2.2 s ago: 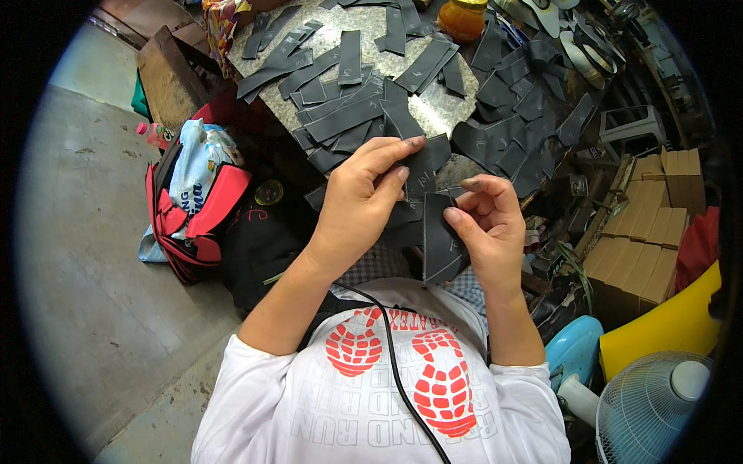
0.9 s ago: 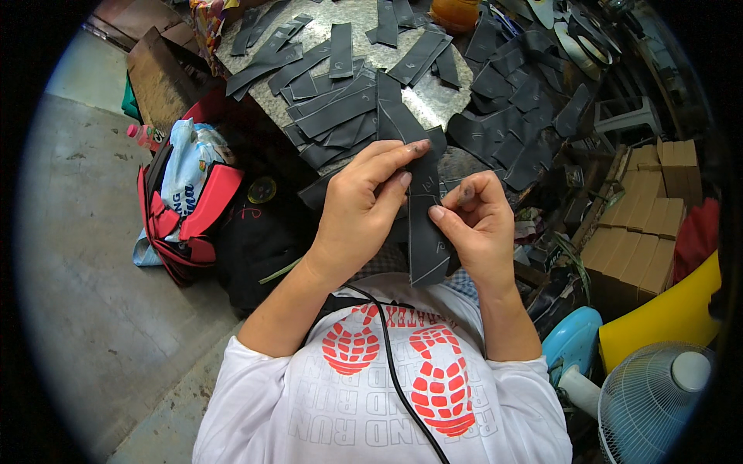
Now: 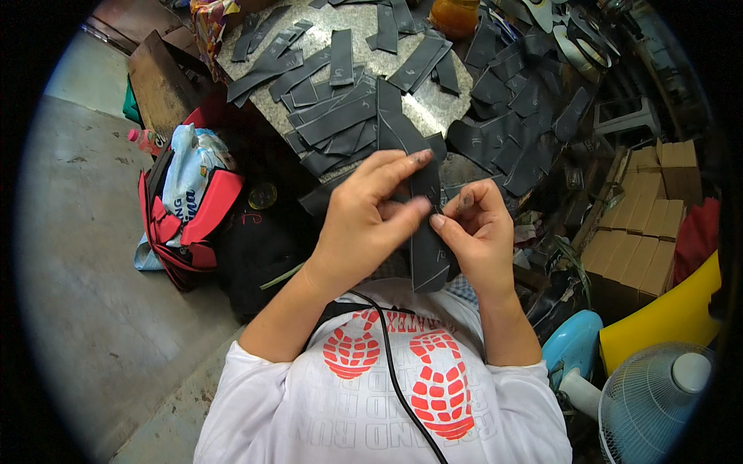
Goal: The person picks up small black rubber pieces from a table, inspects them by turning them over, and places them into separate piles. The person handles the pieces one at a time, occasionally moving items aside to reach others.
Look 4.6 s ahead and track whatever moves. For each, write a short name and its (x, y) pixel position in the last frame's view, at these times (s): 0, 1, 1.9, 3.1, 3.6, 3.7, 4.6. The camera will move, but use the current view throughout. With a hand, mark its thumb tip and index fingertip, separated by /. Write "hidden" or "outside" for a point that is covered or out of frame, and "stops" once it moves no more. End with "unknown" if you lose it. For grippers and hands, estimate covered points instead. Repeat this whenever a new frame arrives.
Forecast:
shaped black rubber piece: (418, 153) (616, 76) hidden hidden hidden hidden hidden
black rubber strip: (430, 249) (597, 119) (571, 112) stops
shaped black rubber piece: hidden (403, 203) (401, 202) (423, 170) (486, 170) (492, 170) (465, 222)
black rubber strip: (417, 64) (417, 64) (417, 64) (417, 64) (417, 64) (429, 55) (370, 179)
left hand: (413, 202)/(426, 156) (440, 267)/(460, 241) (423, 254)/(440, 233) (418, 165)/(424, 173) (407, 73)/(397, 68) (406, 78)/(396, 64) (415, 172)/(389, 161)
right hand: (433, 219)/(458, 202) (606, 111)/(611, 105) (554, 150)/(557, 148) (444, 230)/(442, 203) (480, 178)/(488, 166) (484, 178)/(493, 163) (442, 236)/(459, 216)

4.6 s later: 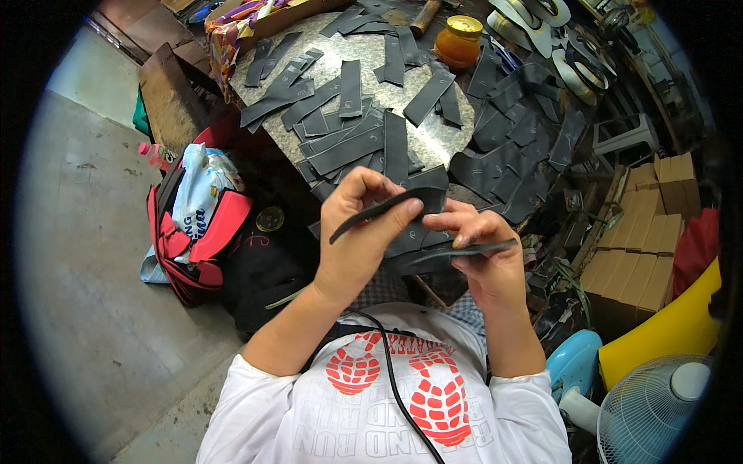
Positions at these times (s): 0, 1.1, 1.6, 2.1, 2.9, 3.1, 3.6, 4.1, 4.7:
shaped black rubber piece: (464, 251) (471, 212) (450, 217) (453, 221) (467, 271) (461, 256) (413, 226) (413, 226) (397, 228)
black rubber strip: (377, 210) (390, 251) (387, 256) (388, 256) (403, 280) (402, 306) (388, 263) (386, 252) (370, 257)
long black rubber strip: (396, 148) (396, 148) (396, 148) (396, 148) (396, 148) (396, 148) (394, 146) (393, 97) (396, 93)
left hand: (418, 204)/(395, 194) (407, 242)/(413, 234) (410, 245)/(414, 241) (411, 246)/(415, 243) (425, 275)/(420, 268) (420, 281)/(417, 279) (379, 268)/(373, 260) (376, 260)/(370, 254) (373, 251)/(367, 242)
right hand: (443, 264)/(459, 245) (459, 217)/(473, 198) (438, 225)/(447, 210) (439, 228)/(452, 213) (439, 280)/(461, 254) (442, 275)/(449, 244) (393, 177)/(403, 139) (408, 88)/(405, 62) (428, 97)/(424, 73)

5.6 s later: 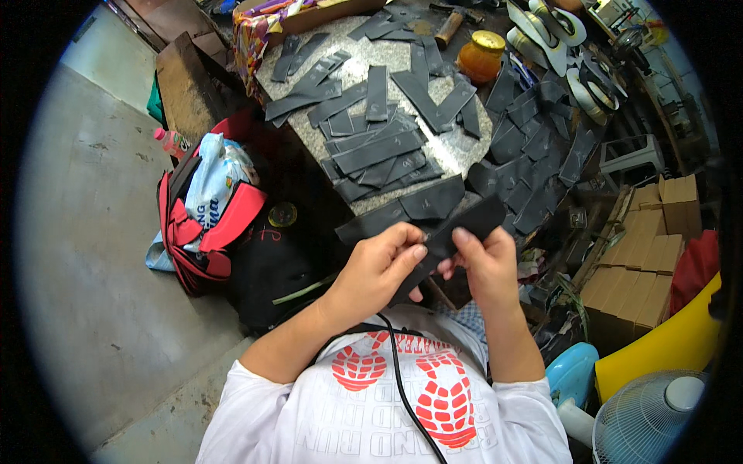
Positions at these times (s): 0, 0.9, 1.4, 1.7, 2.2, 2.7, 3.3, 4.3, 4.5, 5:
shaped black rubber piece: (470, 225) (508, 236) (506, 251) (499, 254) (461, 192) (443, 202) stops
black rubber strip: (416, 275) (439, 291) (446, 284) (438, 269) (407, 215) (400, 217) (394, 215) stops
curved black rubber piece: hidden hidden hidden (512, 146) (512, 146) (508, 138) (545, 130) (474, 136) stops
left hand: (421, 254)/(425, 244) (408, 307)/(421, 283) (434, 301)/(449, 266) (416, 281)/(427, 259) (383, 226)/(385, 205) (388, 227)/(388, 206) (382, 224)/(381, 205) (383, 232)/(379, 213) (385, 234)/(380, 212) (388, 236)/(382, 214)
right hand: (456, 230)/(450, 230) (510, 239)/(498, 229) (513, 258)/(498, 243) (504, 258)/(506, 242) (480, 192)/(480, 185) (510, 156)/(521, 142) (553, 144)/(552, 135) (484, 93)/(479, 84) (444, 68)/(438, 60) (397, 33)/(390, 17)

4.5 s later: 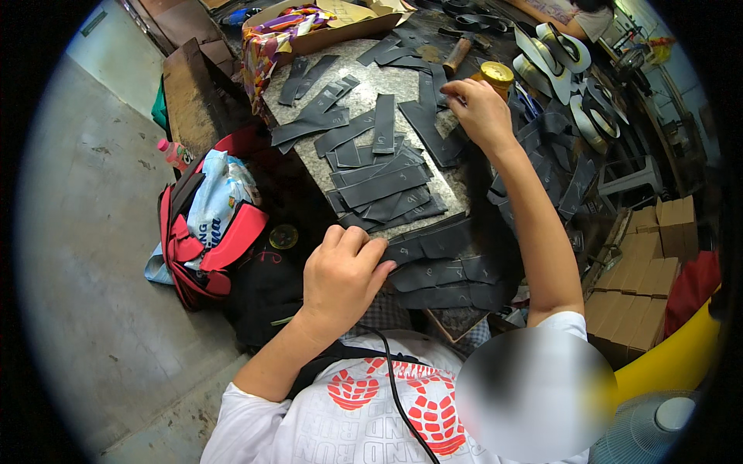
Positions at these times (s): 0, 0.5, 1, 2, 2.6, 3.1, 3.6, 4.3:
shaped black rubber piece: (445, 238) (445, 238) (445, 238) (445, 238) (445, 238) (447, 235) (480, 214) (471, 311)
black rubber strip: (403, 252) (403, 252) (403, 252) (403, 252) (403, 252) (404, 258) (406, 231) (426, 370)
black rubber strip: (377, 50) (377, 50) (370, 61) (483, 80) (414, 311) (383, 262) (323, 241) (392, 251)
left hand: (386, 266)/(383, 246) (390, 269)/(385, 247) (390, 267)/(386, 245) (354, 237)/(356, 223) (388, 308)/(399, 289) (377, 271)/(373, 260) (321, 234)/(322, 220) (385, 243)/(390, 215)
right hand: (451, 98)/(445, 89) (405, 58)/(399, 41) (371, 52)/(370, 53) (538, 69)/(525, 71) (469, 276)/(481, 255) (466, 231)/(480, 231) (504, 208)/(512, 207) (479, 281)/(496, 257)

